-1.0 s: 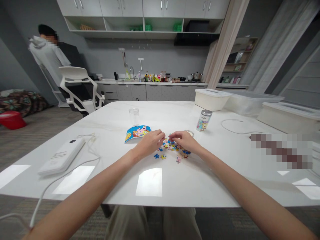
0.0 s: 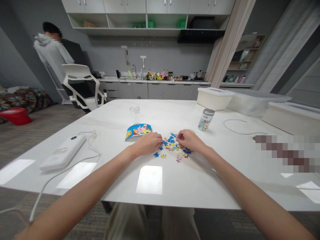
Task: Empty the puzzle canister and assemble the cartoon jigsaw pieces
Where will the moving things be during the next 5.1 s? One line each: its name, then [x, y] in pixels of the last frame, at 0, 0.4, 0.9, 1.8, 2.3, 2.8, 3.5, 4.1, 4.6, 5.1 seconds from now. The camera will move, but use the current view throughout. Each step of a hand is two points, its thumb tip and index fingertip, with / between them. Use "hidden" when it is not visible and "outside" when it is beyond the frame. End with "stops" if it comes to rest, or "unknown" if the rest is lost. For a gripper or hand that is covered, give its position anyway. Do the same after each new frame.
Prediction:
left hand: [161, 142]/[160, 146] [164, 143]/[165, 141] [163, 139]/[161, 142] [153, 138]/[156, 139] [148, 135]/[145, 139] [149, 132]/[146, 135] [158, 143]/[155, 147] stops
right hand: [179, 140]/[178, 140] [176, 140]/[172, 140] [175, 137]/[169, 137] [187, 133]/[181, 132] [186, 136]/[180, 135] [186, 135]/[181, 134] [178, 138]/[176, 139] [180, 136]/[176, 135] [175, 140]/[170, 141] [174, 144]/[169, 146]

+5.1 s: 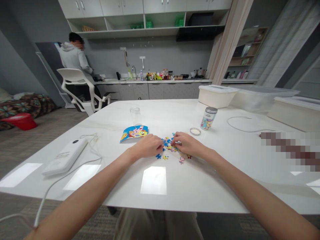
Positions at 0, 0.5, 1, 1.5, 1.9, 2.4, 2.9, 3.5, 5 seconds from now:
left hand: [161, 145]/[157, 150] [160, 146]/[156, 150] [160, 146]/[156, 150] [160, 146]/[156, 150] [160, 146]/[156, 150] [160, 145]/[156, 150] [160, 145]/[156, 150] [160, 146]/[156, 150] [166, 154]/[167, 153]
right hand: [176, 144]/[171, 147] [176, 144]/[171, 147] [176, 144]/[171, 147] [179, 143]/[171, 145] [183, 143]/[176, 145] [188, 132]/[182, 133] [182, 137]/[181, 137] [175, 148]/[172, 150] [184, 137]/[183, 142]

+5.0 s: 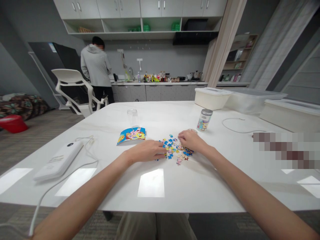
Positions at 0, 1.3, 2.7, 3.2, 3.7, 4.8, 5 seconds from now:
right hand: [182, 139]/[181, 143] [175, 150]/[169, 153] [188, 134]/[185, 132] [185, 138]/[184, 138] [187, 139]/[184, 139] [173, 153]/[169, 155] [174, 154]/[170, 157]

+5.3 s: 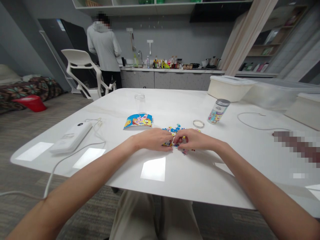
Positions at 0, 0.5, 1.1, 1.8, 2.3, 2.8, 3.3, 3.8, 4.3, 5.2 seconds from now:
left hand: [171, 149]/[171, 145] [170, 147]/[171, 145] [169, 146]/[168, 144] [170, 146]/[167, 144] [169, 145]/[167, 145] [171, 142]/[167, 145] [168, 143]/[167, 145] [171, 149]/[167, 146] [169, 144]/[168, 145] [173, 142]/[171, 137]
right hand: [180, 147]/[175, 146] [179, 147]/[176, 146] [181, 140]/[177, 140] [193, 132]/[192, 131] [190, 133]/[190, 133] [187, 131]/[184, 132] [189, 132]/[186, 132] [189, 132]/[185, 131] [180, 135]/[178, 132] [177, 137]/[176, 134]

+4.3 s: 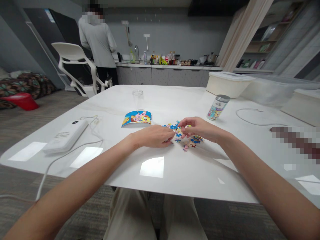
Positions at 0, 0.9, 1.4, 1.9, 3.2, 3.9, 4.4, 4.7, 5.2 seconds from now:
left hand: [169, 141]/[168, 142] [174, 139]/[171, 134] [175, 137]/[171, 131] [175, 136]/[171, 132] [168, 135]/[170, 136] [170, 138]/[167, 139] [169, 138]/[166, 139] [169, 139]/[166, 140] [174, 134]/[170, 129]
right hand: [180, 132]/[178, 128] [177, 133]/[176, 131] [175, 134]/[176, 131] [175, 135]/[175, 132] [175, 132]/[175, 134] [196, 110]/[184, 110] [191, 124]/[185, 120] [187, 130]/[186, 130] [174, 131]/[175, 128]

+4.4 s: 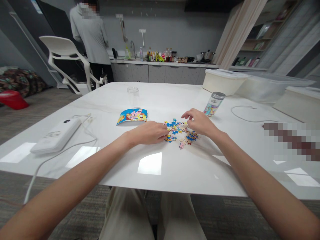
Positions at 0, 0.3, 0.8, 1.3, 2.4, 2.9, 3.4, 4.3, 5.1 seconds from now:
pile of colorful jigsaw pieces: [181, 131] [181, 131] [181, 131] [181, 131] [181, 131] [167, 131] [170, 135] [179, 133] [179, 134]
left hand: [165, 136]/[162, 137] [165, 137]/[162, 138] [170, 132]/[166, 127] [166, 128]/[165, 128] [144, 129]/[145, 131] [145, 133]/[144, 134] [168, 133]/[170, 124] [176, 143]/[174, 127] [175, 142]/[173, 127]
right hand: [187, 121]/[181, 118] [183, 128]/[182, 128] [170, 129]/[171, 126] [171, 129]/[170, 125] [169, 127]/[170, 128] [170, 128]/[171, 120] [170, 128]/[166, 121] [188, 127]/[183, 126] [185, 126]/[182, 125]

